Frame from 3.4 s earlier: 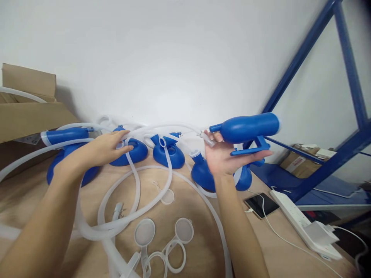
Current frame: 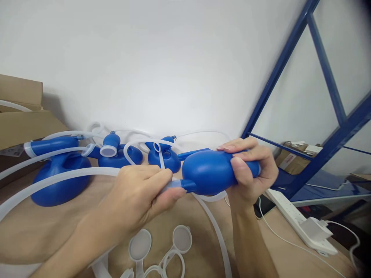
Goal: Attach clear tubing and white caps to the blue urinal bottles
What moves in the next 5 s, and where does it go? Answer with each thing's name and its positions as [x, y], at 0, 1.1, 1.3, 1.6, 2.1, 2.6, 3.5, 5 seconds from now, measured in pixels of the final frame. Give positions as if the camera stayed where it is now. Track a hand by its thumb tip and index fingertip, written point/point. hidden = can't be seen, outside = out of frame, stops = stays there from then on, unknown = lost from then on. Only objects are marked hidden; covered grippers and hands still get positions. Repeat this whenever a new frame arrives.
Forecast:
blue urinal funnel with white rim: [216, 171] [214, 170] [220, 153] [217, 150] [215, 150] [211, 152] [206, 155] [148, 116]
long clear corrugated tube: [58, 177] [35, 174] [50, 160] [60, 145] [71, 146] [73, 143] [58, 152] [148, 189]
metal wire hose clamp: hidden hidden hidden [168, 150] [157, 148] [164, 151] [171, 155] hidden
left hand: [181, 184]/[157, 199] [170, 171]/[170, 178] [182, 171]/[179, 158] [174, 154]/[178, 155] [169, 151]/[173, 154] [177, 156]/[172, 168] [182, 162]/[171, 176] [127, 132]/[125, 109]
right hand: [232, 155]/[234, 161] [223, 145]/[219, 153] [234, 137]/[232, 142] [238, 135]/[233, 141] [233, 136]/[228, 141] [227, 140]/[223, 145] [214, 152]/[217, 156] [210, 171]/[208, 164]

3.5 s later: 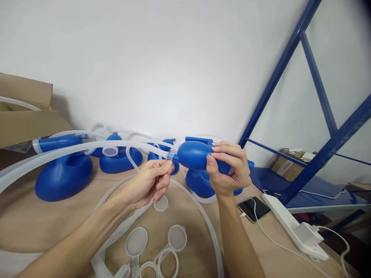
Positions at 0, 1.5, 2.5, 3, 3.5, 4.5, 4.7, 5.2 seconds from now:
blue urinal funnel with white rim: [201, 156] [149, 119] [181, 141] [287, 130] [278, 137] [195, 133] [179, 140] [175, 132]
blue urinal bottle with handle: [201, 182] [205, 182] [188, 167] [236, 140] [235, 138] [191, 159] [186, 159] [179, 166]
long clear corrugated tube: [72, 148] [147, 186] [65, 188] [192, 147] [192, 164] [139, 214] [156, 204] [162, 193]
metal wire hose clamp: [169, 155] hidden hidden [305, 134] [302, 145] [163, 146] hidden hidden
left hand: [178, 162]/[168, 175] [130, 133]/[129, 113] [168, 153]/[163, 131] [138, 151]/[144, 130] [138, 181]/[154, 156] [163, 164]/[154, 127] [172, 167]/[161, 134] [169, 154]/[160, 141]
right hand: [207, 154]/[210, 157] [207, 174]/[205, 166] [180, 154]/[201, 158] [256, 138]/[262, 145] [255, 138]/[249, 142] [187, 148]/[203, 145] [174, 155]/[190, 149] [190, 159]/[187, 139]

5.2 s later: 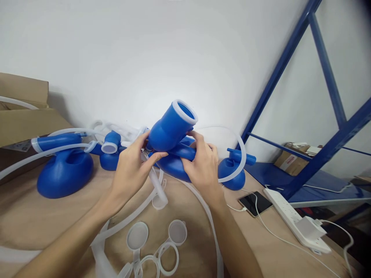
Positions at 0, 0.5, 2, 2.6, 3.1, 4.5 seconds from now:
blue urinal funnel with white rim: [172, 127] [49, 132] [183, 193] [175, 180] [166, 198] hidden
blue urinal bottle with handle: [177, 162] [218, 165] [202, 175] stops
long clear corrugated tube: [159, 189] [135, 172] [153, 217] [152, 206] [152, 195] [136, 117]
left hand: [166, 150]/[157, 136] [138, 149]/[135, 133] [171, 181]/[176, 179] [168, 176]/[169, 158] [169, 161]/[163, 164] [170, 179]/[171, 167]
right hand: [188, 154]/[185, 134] [215, 148]/[219, 140] [178, 169]/[165, 166] [172, 171]/[162, 173] [171, 197]/[160, 184] unknown

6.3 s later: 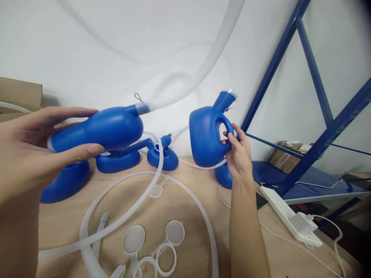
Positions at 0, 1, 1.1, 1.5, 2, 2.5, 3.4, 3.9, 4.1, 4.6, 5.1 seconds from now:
blue urinal funnel with white rim: [99, 131] [181, 120] [188, 118] [201, 142] [191, 149] [193, 153] stops
blue urinal bottle with handle: [210, 136] [179, 154] [185, 152] [198, 165] [194, 169] [201, 169] stops
long clear corrugated tube: [212, 62] [126, 45] [133, 54] [175, 102] [183, 117] [175, 116] stops
metal wire hose clamp: [140, 101] [200, 100] [207, 100] [201, 121] [197, 134] [195, 142] stops
white round cap with ring: [155, 191] [155, 191] [155, 191] [155, 191] [155, 191] [149, 169] [169, 146] [168, 150] [168, 150] [166, 151] [159, 151]
left hand: [112, 142]/[90, 112] [154, 157]/[144, 116] [155, 159]/[152, 124] [145, 199]/[142, 191] unknown
right hand: [227, 132]/[231, 123] [187, 141]/[190, 134] [193, 138]/[196, 133] [200, 153]/[203, 149] [196, 159]/[195, 155] [170, 160]/[168, 149] [164, 157]/[164, 153] [159, 160]/[166, 146] [160, 161]/[170, 139] stops

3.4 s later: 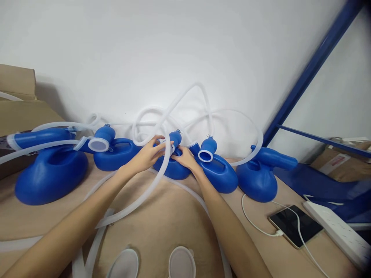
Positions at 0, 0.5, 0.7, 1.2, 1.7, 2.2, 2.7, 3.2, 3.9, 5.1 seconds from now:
white round cap with ring: [167, 145] [166, 153] [166, 151] [161, 155] [148, 154] [154, 152] [166, 152] [165, 151] [151, 149] [148, 154]
blue urinal funnel with white rim: [174, 140] [174, 142] [175, 142] [174, 143] [172, 141] [172, 142] [173, 143] [172, 142] [167, 143] [165, 145]
left hand: [164, 150]/[173, 143] [165, 150]/[173, 145] [166, 151]/[172, 146] [169, 149]/[175, 147] [169, 154]/[173, 144] [167, 151]/[170, 141] [169, 159]/[168, 156] [168, 156]/[167, 156] [164, 153]/[160, 152] [167, 153]/[165, 153]
right hand: [171, 155]/[171, 150] [165, 159]/[173, 141] [165, 160]/[179, 133] [165, 160]/[178, 135] [165, 158]/[180, 133] [165, 160]/[182, 131] [166, 158]/[182, 130] [164, 158]/[182, 130] [162, 159]/[178, 131] [161, 158]/[175, 131]

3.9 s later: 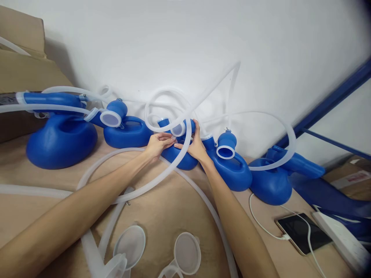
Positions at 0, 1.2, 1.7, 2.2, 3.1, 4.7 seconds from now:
left hand: [177, 139]/[172, 136] [181, 139]/[178, 139] [178, 139]/[177, 140] [174, 140]/[176, 140] [173, 141]/[179, 139] [174, 144]/[176, 143]

